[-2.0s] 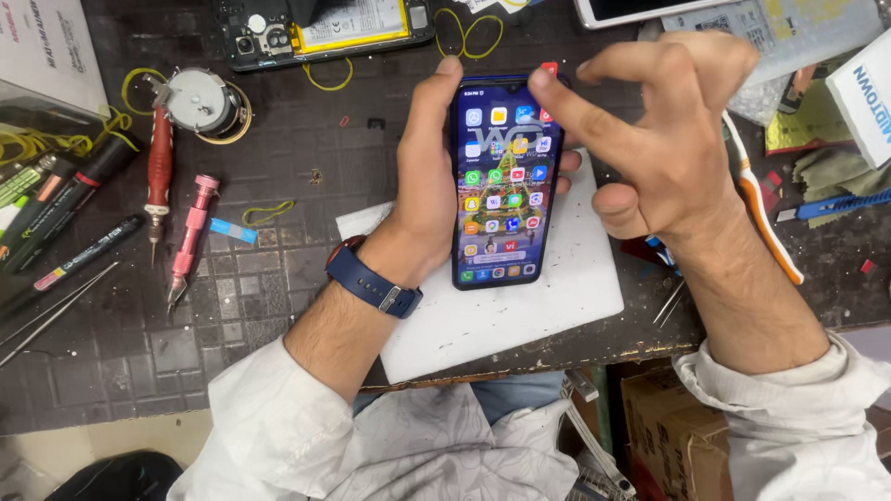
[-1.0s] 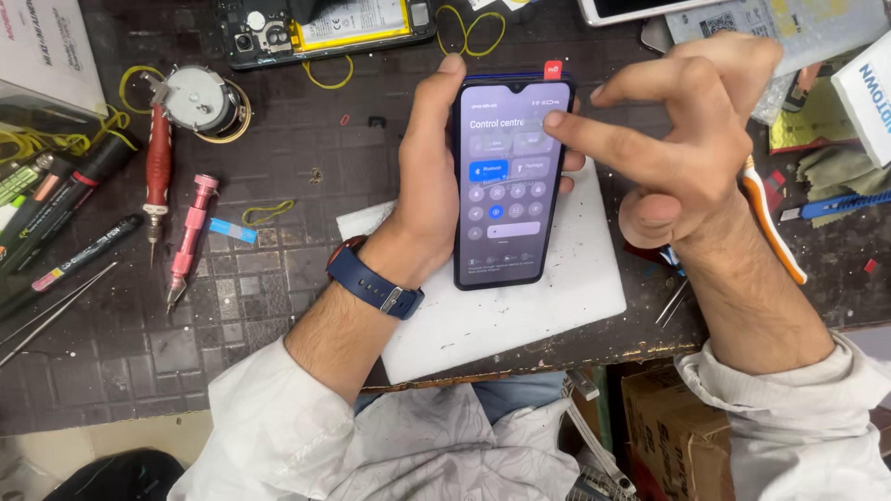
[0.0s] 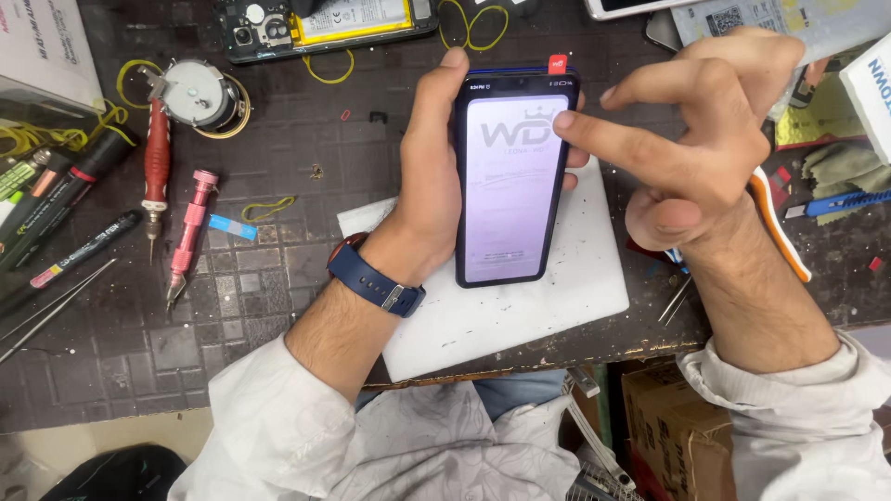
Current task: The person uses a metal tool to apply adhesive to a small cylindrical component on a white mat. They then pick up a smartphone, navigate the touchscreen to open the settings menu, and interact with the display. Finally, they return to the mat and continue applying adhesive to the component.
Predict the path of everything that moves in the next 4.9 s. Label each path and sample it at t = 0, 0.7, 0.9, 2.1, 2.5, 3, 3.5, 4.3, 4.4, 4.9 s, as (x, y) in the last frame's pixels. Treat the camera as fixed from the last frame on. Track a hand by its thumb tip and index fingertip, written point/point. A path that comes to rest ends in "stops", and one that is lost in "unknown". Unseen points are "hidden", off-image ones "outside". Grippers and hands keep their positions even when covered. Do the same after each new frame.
right hand: (676, 239)/(560, 123) (627, 286)/(536, 188) (590, 275)/(522, 215) (594, 270)/(541, 181) (599, 267)/(546, 178) (648, 254)/(554, 162) (676, 243)/(572, 158) (688, 227)/(580, 139) (693, 224)/(585, 136) (699, 210)/(591, 125)

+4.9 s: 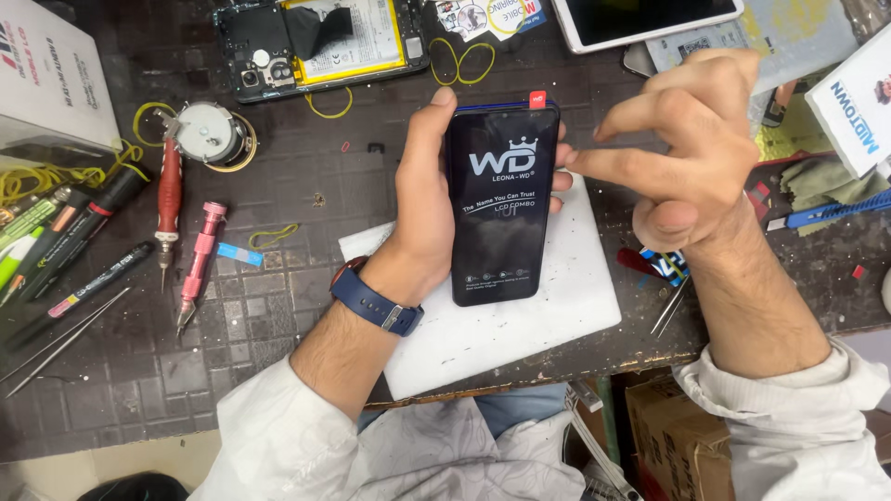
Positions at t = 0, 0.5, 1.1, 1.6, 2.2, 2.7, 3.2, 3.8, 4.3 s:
right hand: (664, 231)/(567, 155) (702, 196)/(584, 150) (663, 159)/(628, 169) (662, 150)/(630, 164) (665, 146)/(635, 161) (674, 144)/(638, 157) (673, 139)/(638, 157) (678, 140)/(639, 155) (699, 138)/(648, 153)

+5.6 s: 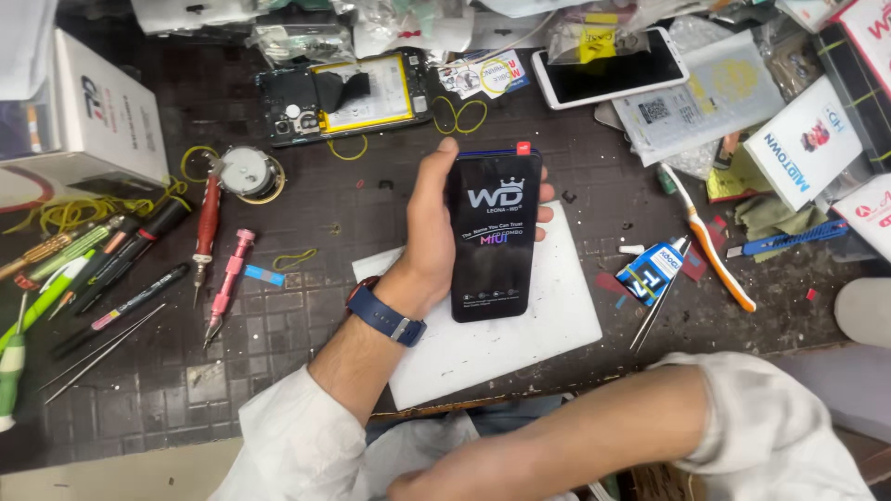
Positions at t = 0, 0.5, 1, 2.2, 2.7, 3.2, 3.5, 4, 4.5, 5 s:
right hand: (442, 468)/(453, 459) (409, 480)/(416, 465) (407, 459)/(403, 442) (413, 457)/(410, 434) (407, 462)/(405, 444) (401, 464)/(399, 447) (402, 469)/(392, 450) (431, 435)/(421, 416) (425, 439)/(418, 416) (407, 447)/(402, 420)

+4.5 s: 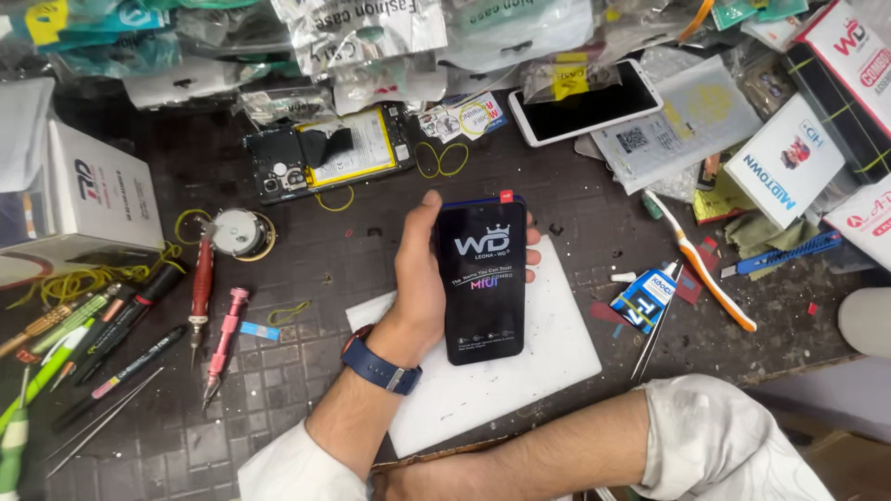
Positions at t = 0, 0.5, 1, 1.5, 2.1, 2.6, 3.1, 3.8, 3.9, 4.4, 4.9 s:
blue smartphone with red tab: (483, 278) (480, 278) (481, 282) (478, 282) (479, 285) (487, 299) (496, 306) (494, 302) stops
left hand: (430, 190)/(522, 210) (426, 191)/(520, 211) (427, 190)/(521, 212) (426, 194)/(518, 214) (427, 199)/(525, 228) (436, 208)/(538, 253) (447, 216)/(546, 254) (452, 213)/(540, 244) (453, 212)/(539, 243) stops
right hand: (430, 492)/(421, 467) (412, 500)/(406, 472) outside/(409, 481) outside/(396, 480) outside/(402, 483) outside/(400, 485) outside/(400, 487) outside/(403, 495) outside/(403, 494) outside (519, 396)/(501, 338)

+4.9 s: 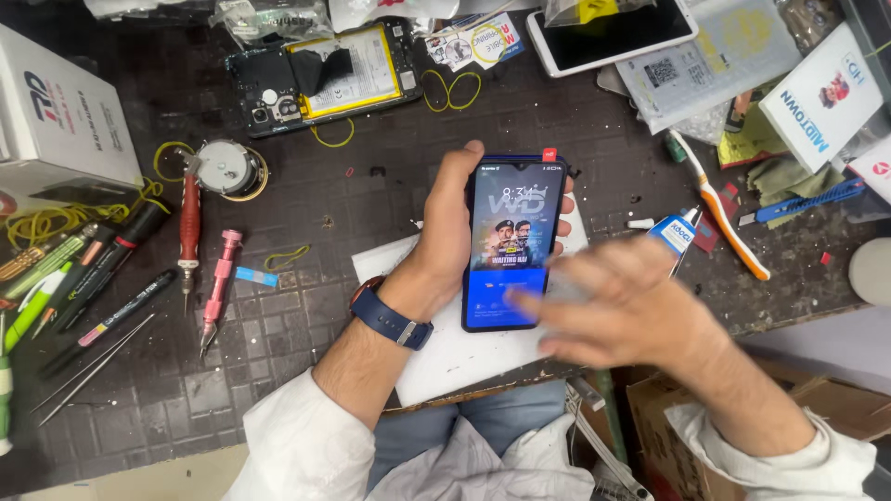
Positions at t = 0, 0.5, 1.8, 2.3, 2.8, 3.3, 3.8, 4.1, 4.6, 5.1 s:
blue smartphone with red tab: (511, 244) (516, 240) (517, 236) (489, 215) (475, 212) (475, 211) (475, 209) (485, 220) (520, 205) (550, 250)
left hand: (475, 139)/(565, 179) (479, 139)/(566, 178) (468, 141)/(566, 152) (408, 150)/(498, 122) (388, 141)/(485, 120) (387, 136)/(485, 118) (393, 143)/(486, 119) (442, 182)/(485, 119) (535, 228)/(469, 128) (632, 322)/(491, 185)
right hand: (537, 344)/(520, 285) (680, 213)/(645, 146) (810, 176)/(705, 165) (809, 179)/(702, 174) (738, 199)/(675, 166) (747, 203)/(676, 170) (750, 205)/(674, 175) (754, 210)/(677, 178) (768, 211)/(679, 181) (788, 209)/(692, 178)

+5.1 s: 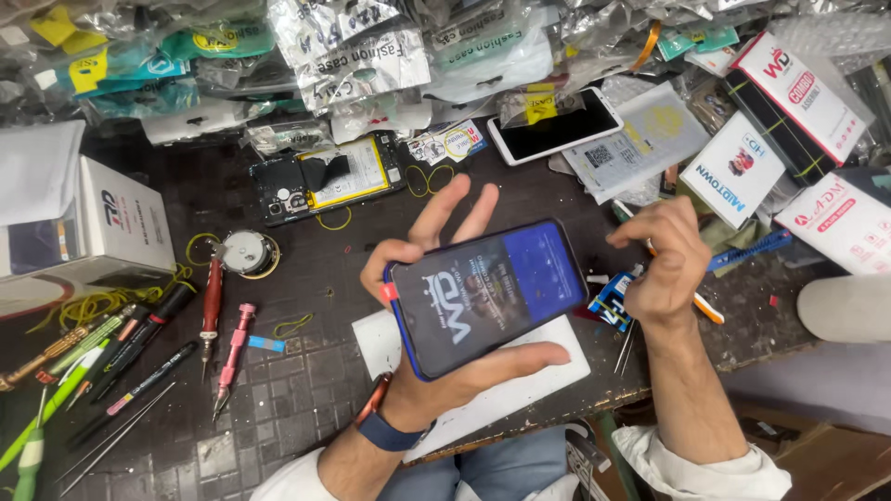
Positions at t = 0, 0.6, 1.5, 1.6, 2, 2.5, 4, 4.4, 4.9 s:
blue smartphone with red tab: (483, 298) (683, 233) hidden hidden hidden hidden hidden hidden hidden
blue and white adhesive tube: (611, 302) (611, 302) (611, 302) (611, 302) (611, 302) (611, 302) (568, 348) (486, 379) (436, 400)
metal tweezers: (626, 342) (626, 342) (626, 342) (626, 342) (626, 342) (626, 342) (626, 342) (626, 342) (615, 317)
left hand: (556, 351)/(433, 252) outside/(654, 179) (855, 385)/(719, 252) (735, 323)/(628, 216) (493, 287)/(488, 258) (480, 301)/(484, 283) (502, 427)/(479, 368) (468, 404)/(472, 379) (446, 394)/(421, 397)
right hand: (677, 254)/(619, 235) (684, 287)/(637, 246) (658, 252)/(615, 238) (621, 259)/(603, 246) (583, 246)/(584, 257) (618, 225)/(590, 244) (578, 366)/(587, 356) (557, 374)/(586, 328) (632, 336)/(648, 312)

